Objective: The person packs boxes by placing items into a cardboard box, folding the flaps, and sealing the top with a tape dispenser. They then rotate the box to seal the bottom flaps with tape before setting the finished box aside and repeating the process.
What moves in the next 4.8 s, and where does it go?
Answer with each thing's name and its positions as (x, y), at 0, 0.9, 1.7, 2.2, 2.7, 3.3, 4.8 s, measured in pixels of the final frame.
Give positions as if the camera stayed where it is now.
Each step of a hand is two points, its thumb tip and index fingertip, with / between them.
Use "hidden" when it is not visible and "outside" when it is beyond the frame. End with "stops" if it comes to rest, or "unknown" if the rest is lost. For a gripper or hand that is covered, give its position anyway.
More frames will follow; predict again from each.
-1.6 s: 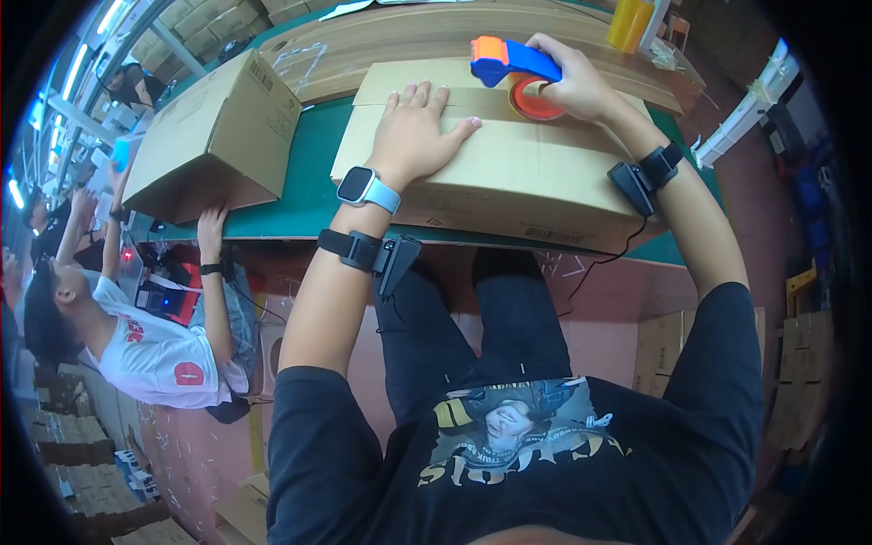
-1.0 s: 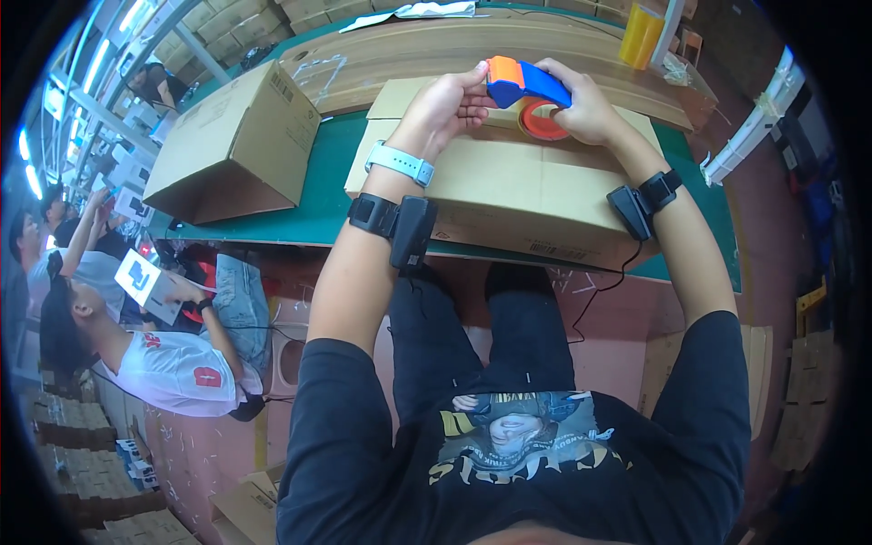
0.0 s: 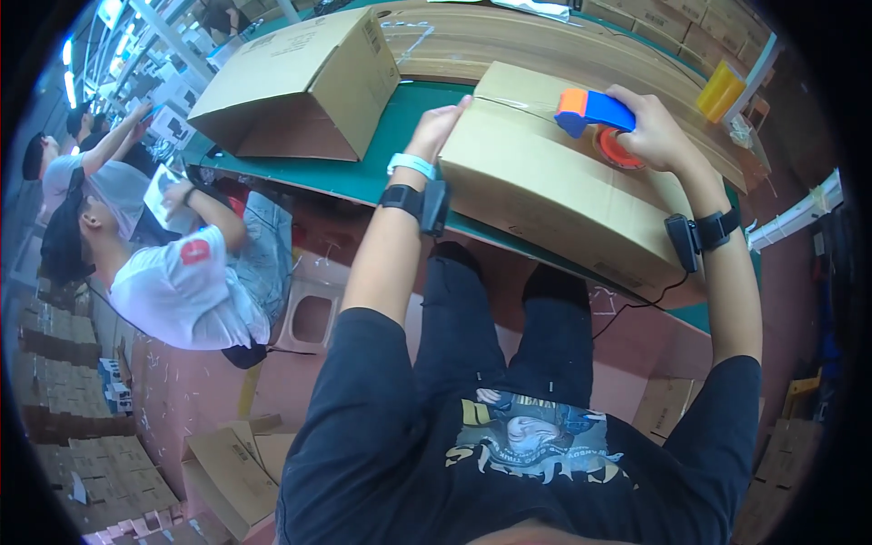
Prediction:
blue and orange tape dispenser: (604, 123) (590, 126) (744, 261) (730, 264) (724, 261) (751, 271) (736, 310)
left hand: (471, 98)/(476, 113) (497, 148)/(493, 96) (682, 245)/(690, 190) (701, 260)/(712, 238) (710, 252)/(716, 243) (721, 279)/(712, 261) (679, 279)/(711, 225)
right hand: (622, 132)/(606, 99) (588, 131)/(575, 92) (745, 279)/(743, 246) (734, 280)/(736, 250) (733, 286)/(731, 258) (753, 290)/(752, 263) (735, 316)/(740, 297)

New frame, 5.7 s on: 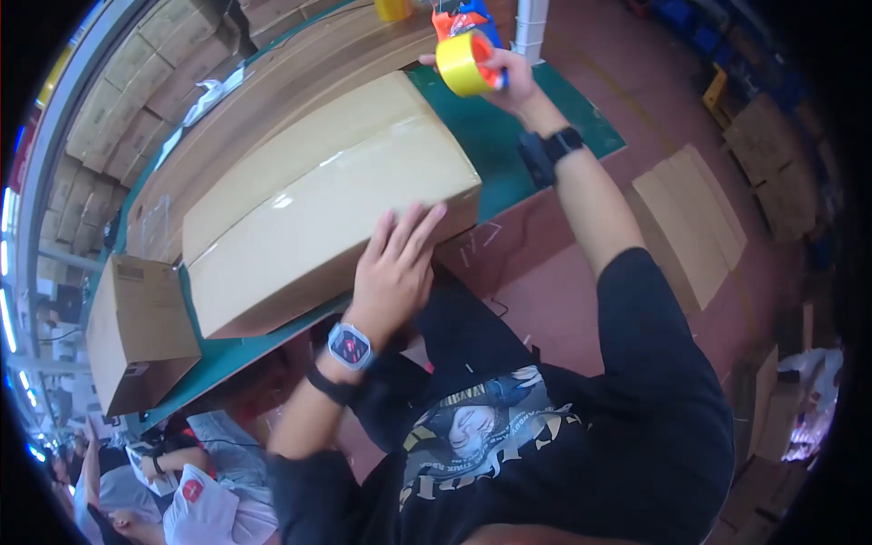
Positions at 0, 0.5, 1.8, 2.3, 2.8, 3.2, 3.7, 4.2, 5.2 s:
long brown cardboard box: (327, 202) (325, 223) (369, 250) (361, 250) (359, 241) (354, 230) (366, 235) (382, 216) (493, 246)
blue and orange tape dispenser: (467, 48) (429, 82) (397, 65) (548, 147) (563, 273) (583, 193) (532, 108) (532, 94) (675, 257)
left hand: (420, 261)/(432, 239) (243, 272)/(266, 299) (358, 174)/(318, 147) (486, 150)/(485, 107) (478, 176)/(494, 148) (477, 239)/(484, 214) (229, 306)/(229, 290) (223, 328)/(231, 319) (344, 372)/(336, 335)
right hand: (482, 75)/(435, 57) (449, 98)/(419, 98) (414, 57)/(391, 63) (566, 149)/(535, 123) (565, 262)/(562, 247) (604, 206)/(560, 173) (539, 135)/(514, 114) (543, 112)/(523, 86) (674, 288)/(672, 245)

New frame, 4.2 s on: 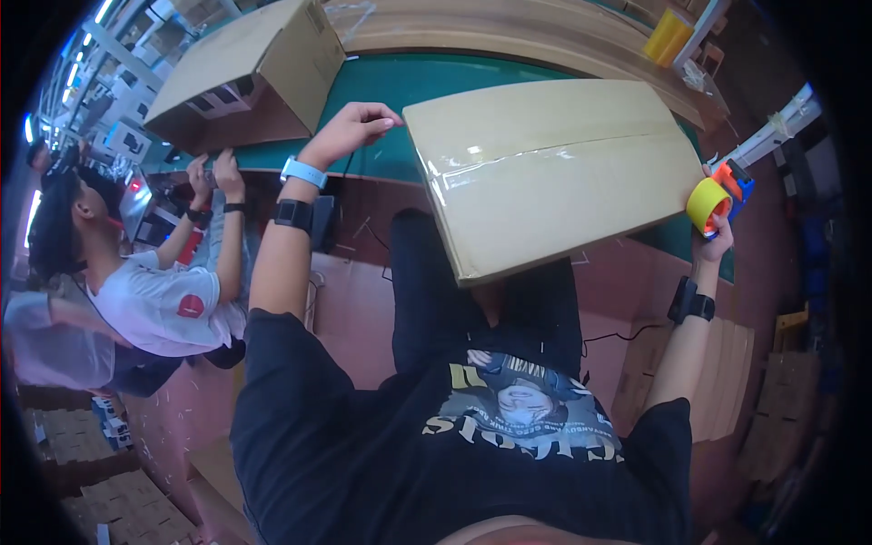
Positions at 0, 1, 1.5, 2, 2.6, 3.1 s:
long brown cardboard box: (552, 170) (648, 263) (747, 366) (744, 347) stops
blue and orange tape dispenser: (718, 199) (714, 377) (729, 377) (738, 376) (628, 212) (555, 205)
left hand: (390, 121)/(397, 122) (517, 235)/(509, 207) (727, 352)/(720, 332) (582, 330)/(588, 323) (483, 295)/(478, 291) (441, 374)/(440, 370)
right hand: (717, 214)/(715, 189) (700, 396)/(717, 369) (771, 469)/(775, 458) (736, 384)/(735, 378) (625, 222)/(623, 203) (558, 227)/(566, 203)

